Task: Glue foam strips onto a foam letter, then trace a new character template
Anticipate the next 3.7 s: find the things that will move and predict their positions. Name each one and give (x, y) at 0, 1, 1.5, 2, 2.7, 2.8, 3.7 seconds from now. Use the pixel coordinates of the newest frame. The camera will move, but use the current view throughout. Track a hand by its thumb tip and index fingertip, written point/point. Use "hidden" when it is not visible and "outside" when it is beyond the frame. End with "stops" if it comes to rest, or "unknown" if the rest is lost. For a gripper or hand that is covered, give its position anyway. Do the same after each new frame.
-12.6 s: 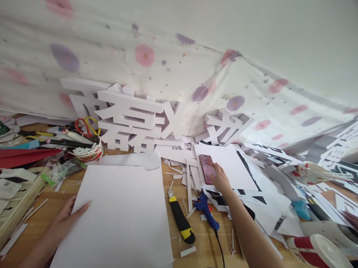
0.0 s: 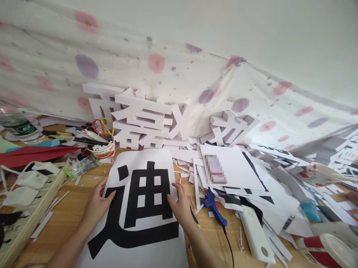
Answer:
left hand: (115, 189)/(109, 178) (114, 189)/(115, 187) (113, 193)/(112, 184) (117, 190)/(116, 186) (114, 187)/(113, 183) stops

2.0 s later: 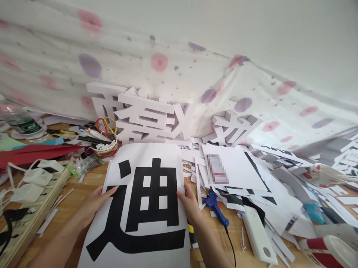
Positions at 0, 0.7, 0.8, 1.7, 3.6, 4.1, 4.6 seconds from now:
paper template with black character: (143, 203) (142, 201) (141, 200) (142, 197) (132, 203) (136, 204) (105, 224)
blank white card sheet: hidden hidden hidden hidden (209, 148) (184, 172) (155, 200)
left hand: (120, 188)/(119, 184) (117, 185)/(116, 181) (117, 186)/(115, 182) (116, 183)/(113, 180) (109, 189)/(109, 187) (113, 185)/(114, 184) (115, 182)/(116, 183)
right hand: (176, 190)/(176, 182) (175, 191)/(175, 182) (175, 192)/(175, 184) (179, 196)/(180, 186) (241, 161)/(240, 162) unknown

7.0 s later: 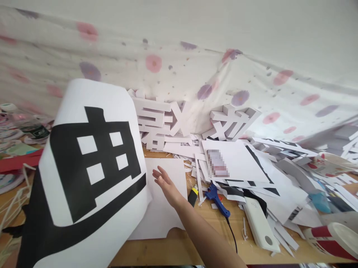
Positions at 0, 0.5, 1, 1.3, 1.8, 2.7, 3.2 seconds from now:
paper template with black character: hidden (142, 195) (148, 204) (148, 202) (146, 199) stops
yellow and black utility knife: (193, 196) (193, 196) (193, 196) (193, 196) (193, 196) (179, 204) (184, 159)
right hand: (159, 176)/(157, 166) (173, 186)/(169, 177) (180, 196)/(184, 180) (182, 192)/(186, 182) (189, 195)/(185, 186) (188, 203)/(183, 189) (190, 169)/(183, 159)

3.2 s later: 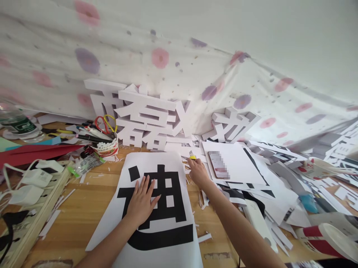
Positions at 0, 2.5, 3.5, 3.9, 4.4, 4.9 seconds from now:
paper template with black character: (153, 207) (156, 199) (155, 202) stops
cream multicolor pen: (99, 135) hidden (93, 110) (147, 182) (159, 192) (160, 196)
right hand: (193, 171)/(186, 161) (165, 186)/(160, 182) (164, 185)/(159, 181) (164, 176)/(156, 176) (159, 178)/(151, 187) (162, 183)/(152, 188)

